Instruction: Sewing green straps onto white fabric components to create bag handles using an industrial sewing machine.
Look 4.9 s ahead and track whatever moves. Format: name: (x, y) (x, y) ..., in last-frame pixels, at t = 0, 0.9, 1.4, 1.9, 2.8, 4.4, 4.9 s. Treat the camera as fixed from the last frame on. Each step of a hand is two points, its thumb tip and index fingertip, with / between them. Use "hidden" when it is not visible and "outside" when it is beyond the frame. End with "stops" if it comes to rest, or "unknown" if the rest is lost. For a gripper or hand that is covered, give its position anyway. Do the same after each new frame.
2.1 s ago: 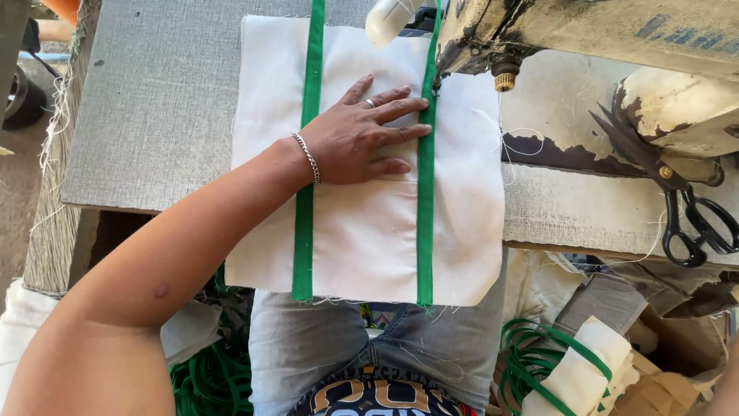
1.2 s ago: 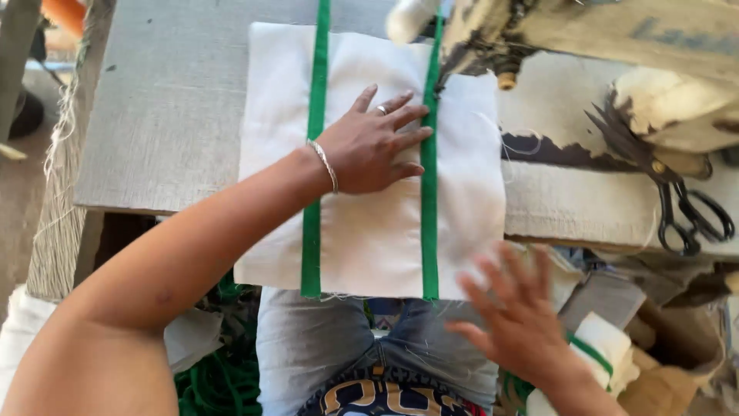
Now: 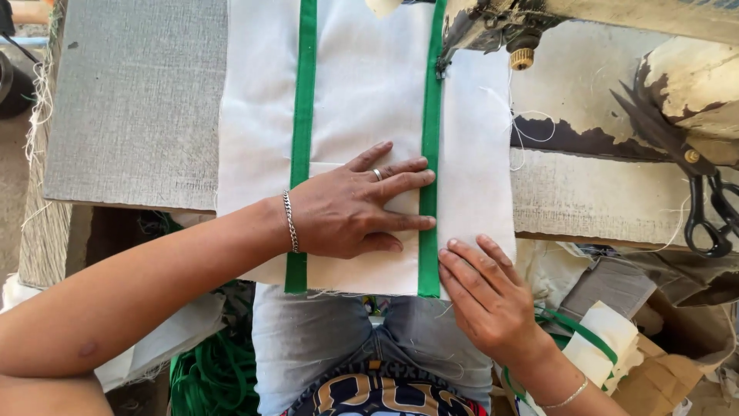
white fabric panel with green straps: (365, 146) (369, 110) (379, 69) outside outside (199, 153) (195, 161)
black tailor's scissors: (692, 157) (692, 157) (692, 157) (692, 157) (692, 157) (487, 271) (358, 196)
left hand: (401, 245)/(435, 226) (398, 247)/(431, 222) (394, 213)/(428, 198) (387, 163)/(422, 137) (386, 100)/(432, 53) (323, 250)/(325, 165) (316, 244)/(330, 186)
right hand: (450, 278)/(438, 267) (427, 271)/(435, 218) (425, 246)/(439, 189) (423, 193)/(436, 137) (520, 113)/(543, 102) (507, 341)/(493, 283) (371, 247)/(379, 215)

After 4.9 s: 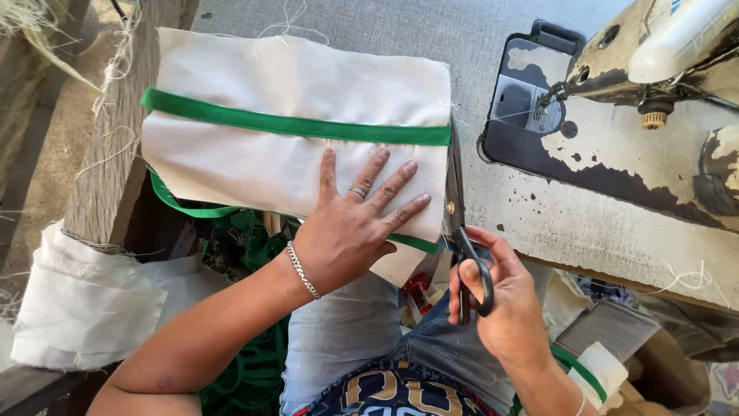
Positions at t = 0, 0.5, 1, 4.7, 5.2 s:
white fabric panel with green straps: (303, 150) (299, 114) (316, 129) hidden outside
black tailor's scissors: (454, 213) (518, 255) (478, 255) (720, 229) (720, 229)
left hand: (395, 249)/(429, 198) (431, 178)/(429, 116) (447, 202)/(446, 137) (430, 278)/(408, 262) (419, 286)/(404, 260)
right hand: (465, 263)/(463, 233) (537, 309)/(517, 276) (475, 318)/(481, 273) unknown

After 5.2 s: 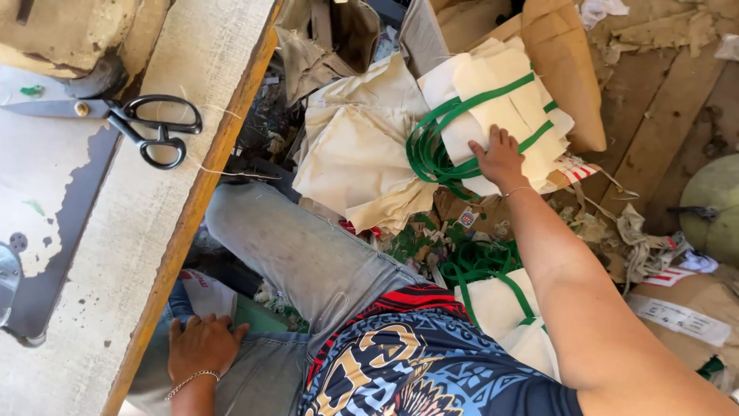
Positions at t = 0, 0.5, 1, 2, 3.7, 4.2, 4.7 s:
white fabric panel with green straps: (502, 116) (280, 272) (280, 272) hidden hidden hidden hidden
large plain white fabric panel: hidden hidden hidden hidden (166, 397) (161, 392) outside
left hand: (248, 325)/(228, 325) (264, 325)/(249, 326) (257, 298)/(257, 301) (258, 286)/(250, 285) (165, 357)/(167, 350) (144, 383)/(159, 375) outside

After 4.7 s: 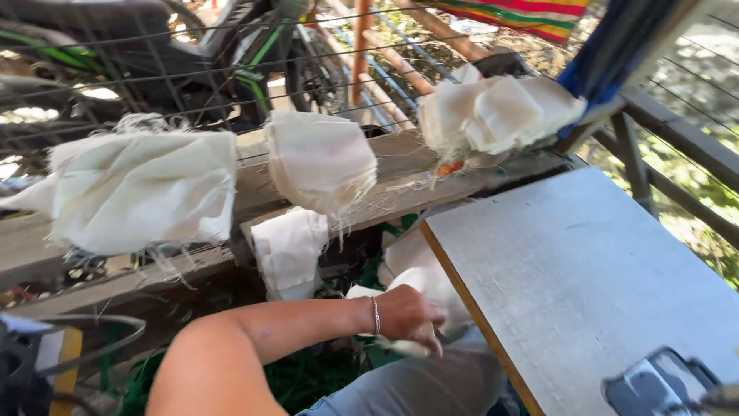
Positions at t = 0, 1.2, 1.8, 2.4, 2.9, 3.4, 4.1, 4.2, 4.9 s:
large plain white fabric panel: (416, 306) outside (559, 400) (569, 400) (574, 398) (588, 407) (596, 408) (600, 410) (602, 409)
left hand: (437, 357)/(431, 326) (495, 277)/(522, 259) (558, 355)/(575, 342) (555, 351)/(570, 314) (560, 348)/(574, 309) (567, 351)/(580, 313) (576, 357)/(584, 316) (569, 350)/(583, 307) (504, 320)/(521, 285)
right hand: (519, 396)/(511, 401) outside outside outside outside outside outside outside outside

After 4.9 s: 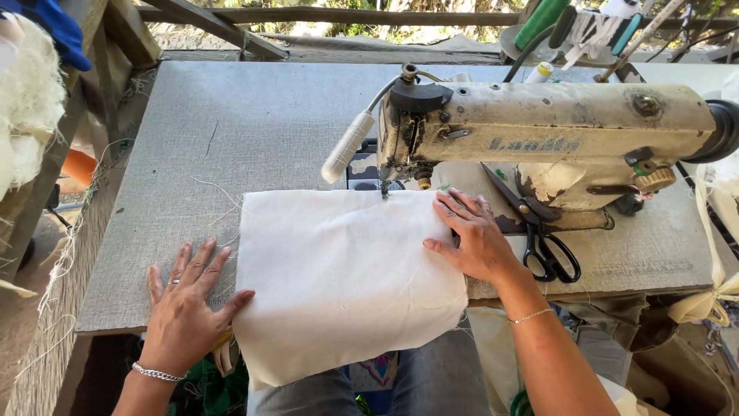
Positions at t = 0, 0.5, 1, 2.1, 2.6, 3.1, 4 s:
small white fabric pocket piece: hidden hidden hidden outside outside outside (389, 341)
left hand: (250, 297)/(228, 251) (233, 315)/(239, 285) (231, 318)/(239, 287) (202, 328)/(176, 310) outside outside (330, 377)/(346, 323)

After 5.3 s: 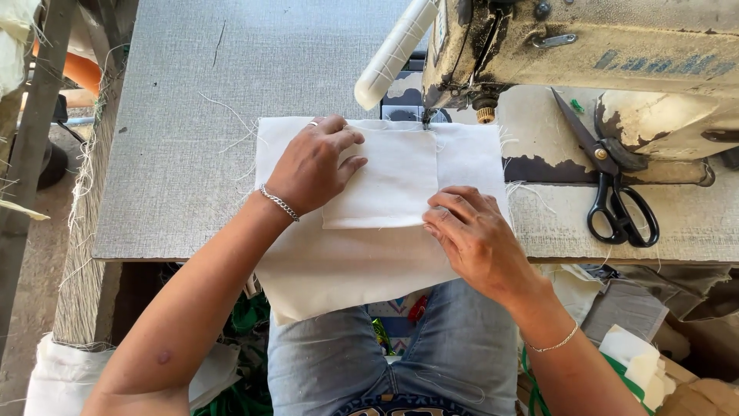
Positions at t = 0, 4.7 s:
small white fabric pocket piece: (381, 179) (369, 196)
left hand: (359, 159)/(361, 142) outside
right hand: (429, 225)/(421, 220) (380, 407)/(367, 303)

